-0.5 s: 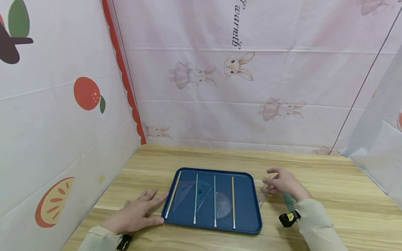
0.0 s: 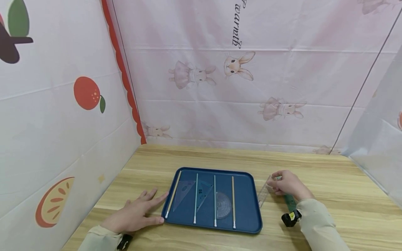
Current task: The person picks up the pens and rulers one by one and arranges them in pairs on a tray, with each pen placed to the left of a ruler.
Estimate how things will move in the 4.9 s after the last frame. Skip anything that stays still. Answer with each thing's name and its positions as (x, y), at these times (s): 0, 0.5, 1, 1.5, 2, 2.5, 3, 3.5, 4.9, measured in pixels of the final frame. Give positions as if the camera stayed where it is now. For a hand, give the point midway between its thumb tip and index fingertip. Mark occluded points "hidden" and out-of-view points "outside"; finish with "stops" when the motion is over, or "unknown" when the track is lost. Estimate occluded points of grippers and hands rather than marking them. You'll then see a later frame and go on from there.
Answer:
clear straight ruler: (264, 192) (265, 191) (265, 192) (265, 191) (266, 188) (270, 182) (270, 180) (266, 181) (251, 191)
right hand: (268, 179) (268, 180) (267, 182) (267, 181) (266, 173) (271, 166) (269, 164) (263, 165) (248, 172)

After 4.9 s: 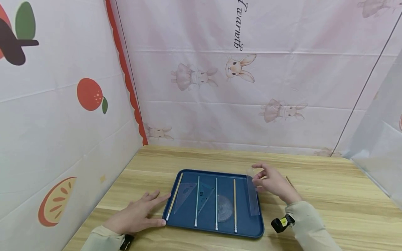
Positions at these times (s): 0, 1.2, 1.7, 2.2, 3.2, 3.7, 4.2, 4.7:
clear straight ruler: (252, 192) (243, 202) (242, 202) stops
right hand: (249, 173) (239, 183) (238, 185) (238, 186) (237, 186) (238, 184) (245, 180) (257, 175)

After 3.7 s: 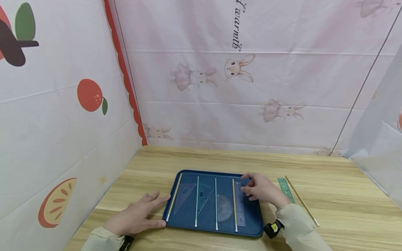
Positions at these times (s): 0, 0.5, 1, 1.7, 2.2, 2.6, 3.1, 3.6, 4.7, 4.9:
right hand: (238, 184) (244, 180) (256, 175) (272, 173) (283, 177) (288, 179) (290, 183) stops

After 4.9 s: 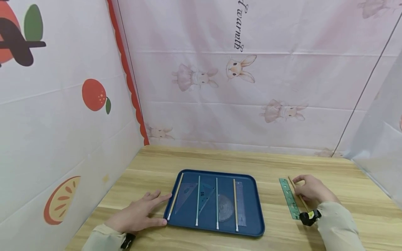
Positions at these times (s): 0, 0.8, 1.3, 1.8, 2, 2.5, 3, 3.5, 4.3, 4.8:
yellow pencil with white end: (301, 200) (297, 197) (292, 192) (286, 188) (282, 187) (271, 190) (257, 196) (252, 200) (247, 205) (246, 206)
right hand: (292, 186) (290, 181) (286, 174) (280, 170) (276, 170) (264, 173) (250, 180) (244, 185) (239, 191) (239, 191)

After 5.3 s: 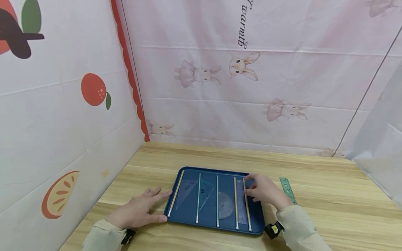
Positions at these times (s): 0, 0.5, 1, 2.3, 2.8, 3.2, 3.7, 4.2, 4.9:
right hand: (241, 186) (249, 181) (259, 178) (280, 182) (285, 182) (286, 184) (283, 185) (283, 183) (281, 178)

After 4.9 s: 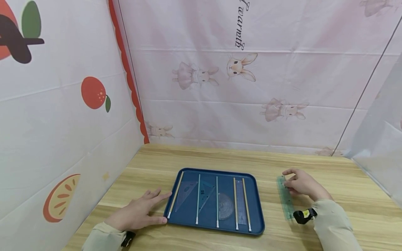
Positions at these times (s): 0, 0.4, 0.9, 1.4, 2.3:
green straight ruler: (285, 197) (281, 196) (275, 195) (265, 197) (254, 200)
right hand: (281, 178) (278, 176) (269, 175) (259, 177) (249, 182)

